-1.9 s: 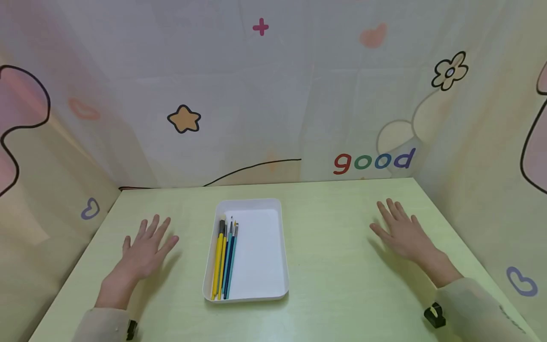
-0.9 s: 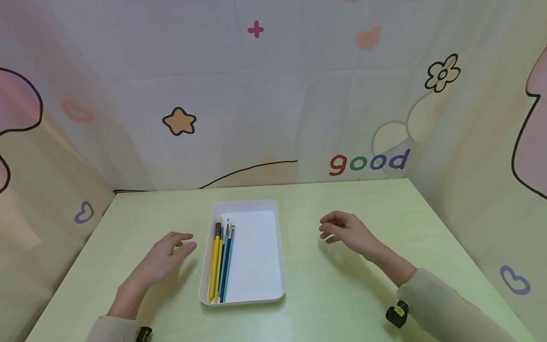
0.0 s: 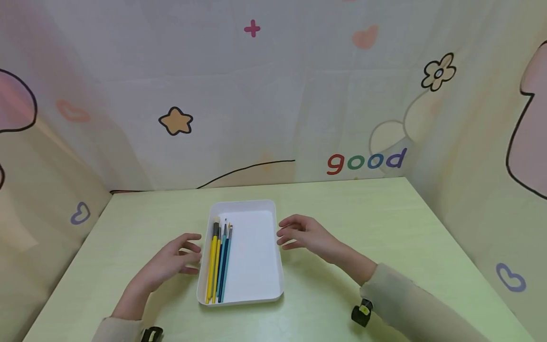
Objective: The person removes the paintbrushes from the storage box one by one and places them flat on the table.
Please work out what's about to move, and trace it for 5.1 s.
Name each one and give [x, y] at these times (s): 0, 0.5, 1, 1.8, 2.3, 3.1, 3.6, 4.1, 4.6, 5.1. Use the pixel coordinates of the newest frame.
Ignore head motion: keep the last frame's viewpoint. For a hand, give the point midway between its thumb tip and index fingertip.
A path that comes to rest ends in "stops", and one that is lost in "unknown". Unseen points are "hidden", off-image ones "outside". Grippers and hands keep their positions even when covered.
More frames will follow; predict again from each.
thin yellow paintbrush: [217, 264] [217, 264] [217, 264] [217, 264] [217, 264] [213, 263] [216, 263] [220, 262] [225, 259] [233, 256]
right hand: [284, 226] [265, 227] [249, 236] [232, 239] [225, 243] [219, 247] [221, 247] [225, 245] [228, 241] [236, 238]

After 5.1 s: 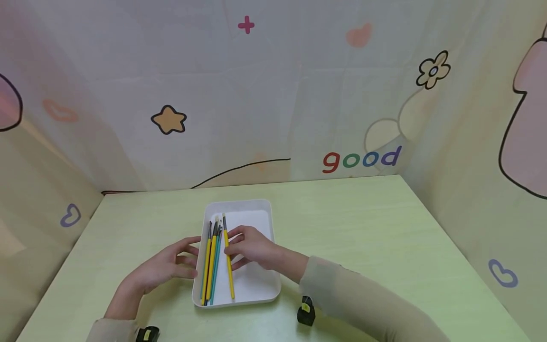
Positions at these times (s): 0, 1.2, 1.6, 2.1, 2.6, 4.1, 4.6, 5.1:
thin yellow paintbrush: [228, 257] [265, 248] [277, 247] [283, 249] stops
right hand: [231, 239] [264, 230] [276, 229] [283, 232] [284, 236] [287, 231] [281, 224] [269, 225]

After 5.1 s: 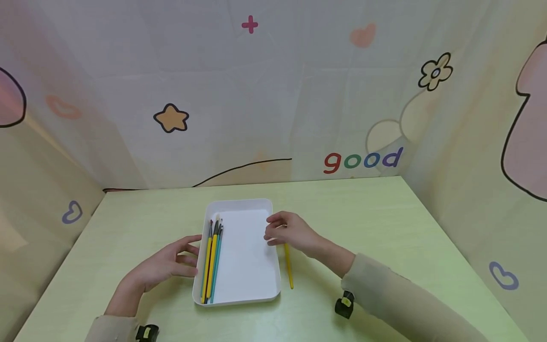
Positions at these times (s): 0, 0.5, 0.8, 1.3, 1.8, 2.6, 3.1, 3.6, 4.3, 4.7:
right hand: [270, 224] [254, 238] [248, 242] [237, 238] [228, 236] [222, 241] [217, 244] stops

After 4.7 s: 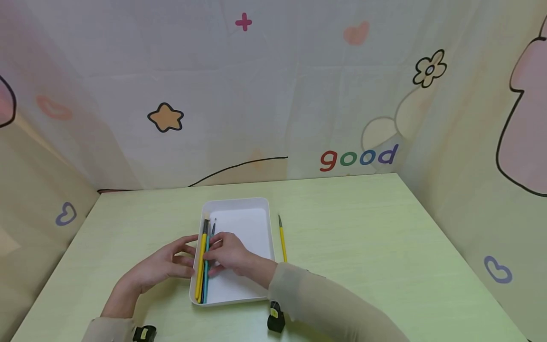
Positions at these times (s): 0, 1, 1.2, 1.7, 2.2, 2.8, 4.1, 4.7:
thin teal paintbrush: [208, 261] [217, 261] [222, 260] [238, 257] [253, 254] [280, 246] [300, 246] [299, 248]
right hand: [212, 245] [221, 239] [224, 239] [238, 237] [253, 234] [278, 227] [297, 232] [297, 233]

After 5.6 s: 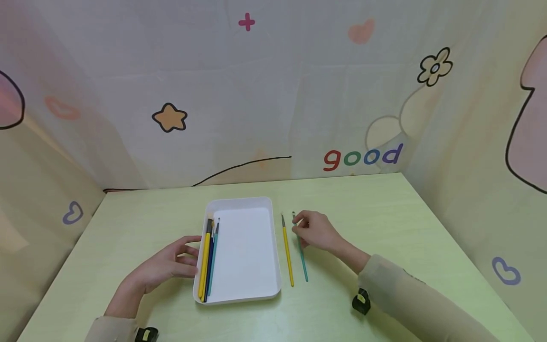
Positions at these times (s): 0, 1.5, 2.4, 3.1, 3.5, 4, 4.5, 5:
thick yellow paintbrush: [205, 257] [205, 257] [205, 257] [205, 257] [203, 256] [209, 257] [211, 256] [218, 253]
right hand: [294, 223] [242, 233] [221, 241] [216, 242] [215, 243] [212, 245] [213, 245] [221, 240]

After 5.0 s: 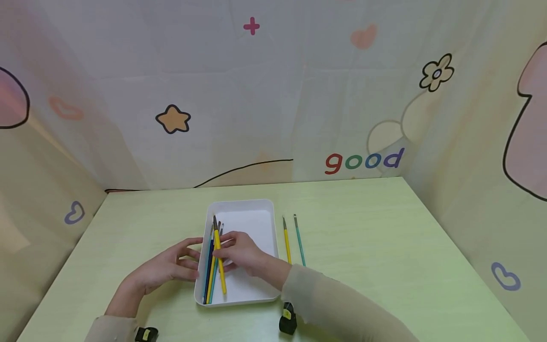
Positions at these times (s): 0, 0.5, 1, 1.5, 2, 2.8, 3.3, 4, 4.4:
thick yellow paintbrush: [220, 255] [226, 250] [237, 247] [247, 245] [265, 245] [303, 246] [315, 244] [316, 247] [318, 249]
right hand: [222, 242] [230, 238] [239, 235] [248, 233] [264, 233] [300, 234] [311, 231] [312, 235] [313, 239]

